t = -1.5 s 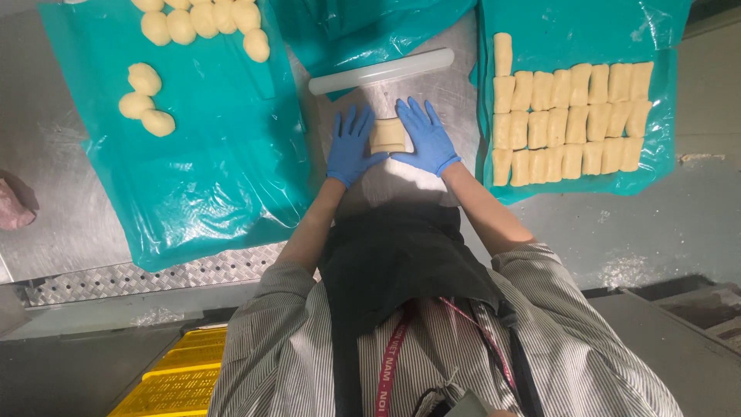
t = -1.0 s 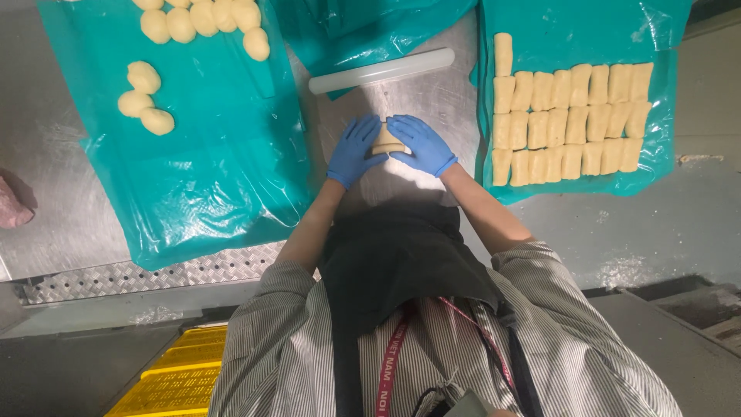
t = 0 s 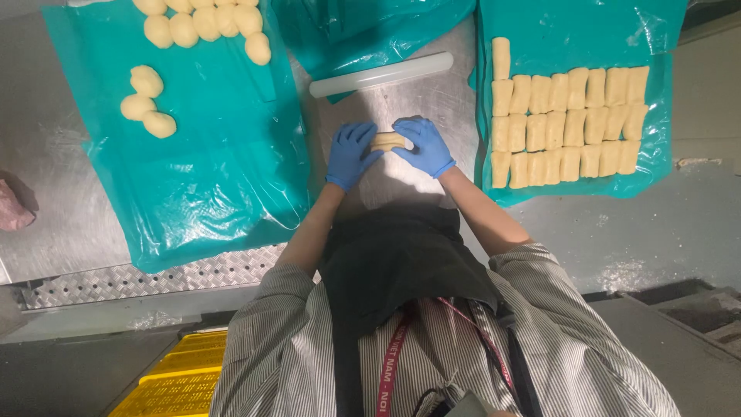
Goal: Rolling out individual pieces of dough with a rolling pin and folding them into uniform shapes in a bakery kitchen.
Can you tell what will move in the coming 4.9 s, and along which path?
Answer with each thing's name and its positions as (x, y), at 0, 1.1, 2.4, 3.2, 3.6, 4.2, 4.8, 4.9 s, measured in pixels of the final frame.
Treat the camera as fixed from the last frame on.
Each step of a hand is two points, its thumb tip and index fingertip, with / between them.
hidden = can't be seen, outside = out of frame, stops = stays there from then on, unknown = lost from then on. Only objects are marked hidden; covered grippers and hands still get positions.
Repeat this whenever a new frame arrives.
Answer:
pale yellow dough piece: (389, 141) (383, 141) (397, 133) (532, 52) (525, 62) (521, 59) (514, 52) (514, 52)
left hand: (381, 152)/(375, 127) (379, 149)/(373, 137) (390, 127)/(391, 121) (370, 149)/(371, 140) (371, 150)/(373, 142) (371, 150)/(372, 142) (211, 82)/(211, 73) (158, 71)/(153, 65)
right hand: (394, 148)/(395, 128) (382, 151)/(385, 135) (402, 132)/(402, 119) (536, 45)/(541, 37) (524, 55)/(530, 45) (523, 60)/(538, 38) (379, 132)/(375, 120) (382, 131)/(377, 117)

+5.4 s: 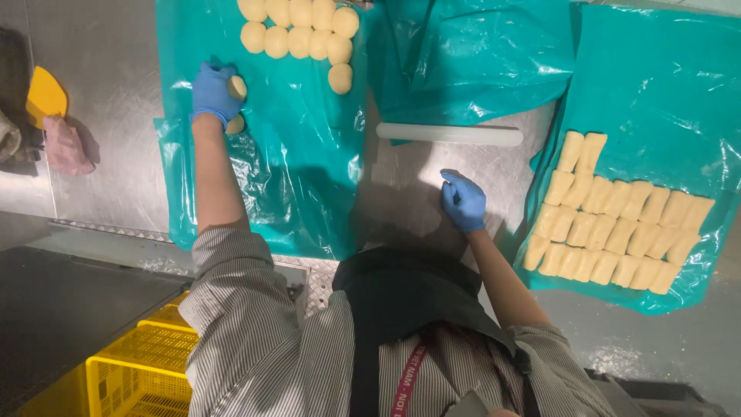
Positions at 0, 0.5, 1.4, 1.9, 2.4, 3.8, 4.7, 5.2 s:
white rolling pin: (449, 134) (449, 134) (449, 134) (449, 134) (449, 134) (467, 168) (450, 214) (430, 248)
pale yellow dough piece: (233, 87) (202, 29) (448, 191) (446, 194) (449, 195) (465, 194) (459, 189) (446, 201)
left hand: (237, 91)/(234, 68) (230, 42)/(182, 22) (435, 199)/(441, 180) (429, 198)/(438, 180) (420, 168)/(409, 150) (459, 129)/(449, 87) (437, 197)/(426, 160) (404, 249)/(413, 228)
right hand: (445, 184)/(444, 176) (456, 178)/(455, 168) (459, 204)/(460, 188) (463, 203)/(465, 180) (479, 180)/(485, 161) (482, 190)/(477, 161) (464, 208)/(493, 185) (445, 256)/(453, 239)

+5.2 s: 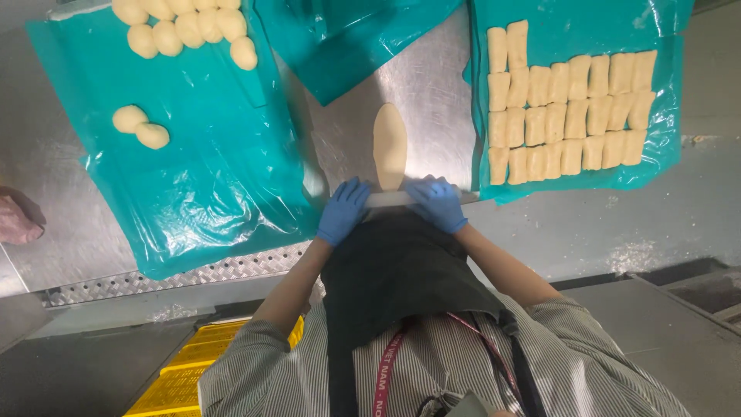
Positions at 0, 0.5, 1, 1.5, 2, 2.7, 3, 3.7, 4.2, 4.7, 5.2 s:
white rolling pin: (391, 199) (393, 122) (377, 94) (381, 62) stops
left hand: (368, 210)/(368, 186) (367, 97)/(346, 62) (336, 102)/(331, 76) (366, 100)/(364, 78) (385, 122)/(385, 104) (384, 135)/(387, 118) (384, 134)/(386, 110) (392, 183)/(386, 128) (390, 165)/(366, 111) (387, 153)/(369, 112) (391, 151)/(386, 119)
right hand: (409, 202)/(410, 183) (409, 95)/(420, 53) (409, 108)/(391, 79) (419, 80)/(414, 59) (396, 118)/(387, 105) (401, 133)/(392, 117) (401, 134)/(394, 112) (393, 176)/(393, 128) (393, 161)/(402, 114) (397, 155)/(405, 107) (398, 154)/(399, 120)

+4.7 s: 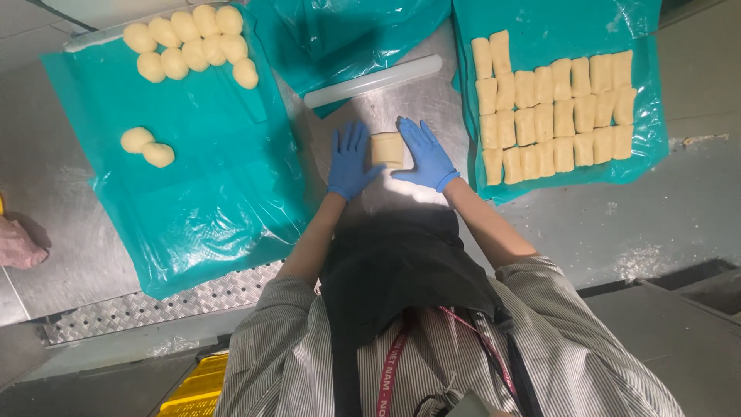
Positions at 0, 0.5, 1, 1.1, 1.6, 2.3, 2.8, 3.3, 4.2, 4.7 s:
left hand: (384, 166)/(365, 128) (388, 164)/(381, 133) (386, 158)/(382, 127) (386, 158)/(380, 127) (387, 159)/(384, 132) (386, 164)/(382, 141) (381, 153)/(383, 133) (385, 154)/(384, 149) (371, 143)/(374, 136) (390, 136)/(386, 126)
right hand: (393, 167)/(399, 121) (394, 166)/(393, 134) (391, 161)/(388, 127) (391, 160)/(389, 124) (391, 162)/(387, 134) (395, 158)/(390, 141) (404, 145)/(395, 131) (391, 154)/(392, 143) (390, 143)/(398, 121) (401, 140)/(401, 133)

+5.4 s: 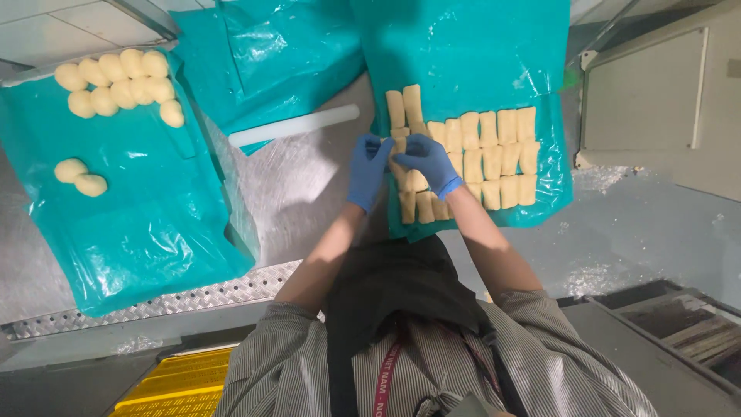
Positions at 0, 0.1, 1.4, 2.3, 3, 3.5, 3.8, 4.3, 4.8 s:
pale yellow dough piece: (399, 152) (414, 142) (403, 130) stops
pale yellow dough piece: (71, 170) (71, 170) (71, 170) (91, 171) (50, 206) (230, 173) (345, 184) (346, 189) (349, 183)
left hand: (389, 143)/(382, 143) (371, 139)/(361, 134) (313, 172)/(311, 180) (89, 167)/(80, 177) (50, 198)/(31, 207) (253, 175)/(233, 164) (349, 199)/(348, 173) (344, 192)/(343, 168) (346, 190)/(344, 171)
right hand: (399, 157)/(400, 143) (410, 140)/(414, 121) (428, 99)/(436, 80) (342, 189)/(337, 180) (345, 187)/(340, 179) (357, 180)/(351, 171) (360, 184)/(358, 158) (361, 189)/(355, 165) (361, 191)/(359, 165)

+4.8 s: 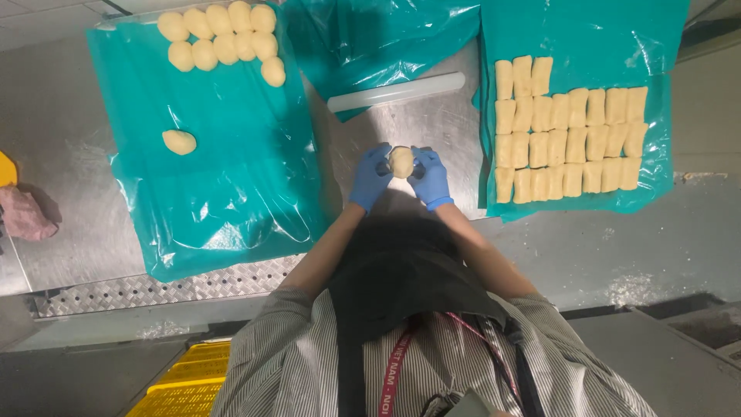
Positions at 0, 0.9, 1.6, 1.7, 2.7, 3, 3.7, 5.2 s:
white rolling pin: (396, 93) (403, 164) (407, 144) (406, 133) (408, 177) (409, 200) (420, 150) (399, 95)
pale yellow dough piece: (401, 162) (405, 160) (411, 157) (410, 152) (410, 152) (411, 160) (419, 179) (414, 171)
left hand: (391, 172)/(392, 152) (373, 175)/(380, 155) (385, 122)/(369, 84) (383, 99)/(364, 61) (389, 164)/(370, 133) (385, 204)/(375, 173) (399, 122)/(386, 86) (409, 151)/(408, 124)
right hand: (409, 173)/(410, 146) (427, 176)/(424, 155) (423, 125)/(423, 102) (419, 133)/(412, 105) (426, 176)/(437, 152) (428, 208)/(430, 189) (436, 128)/(447, 98) (411, 151)/(416, 124)

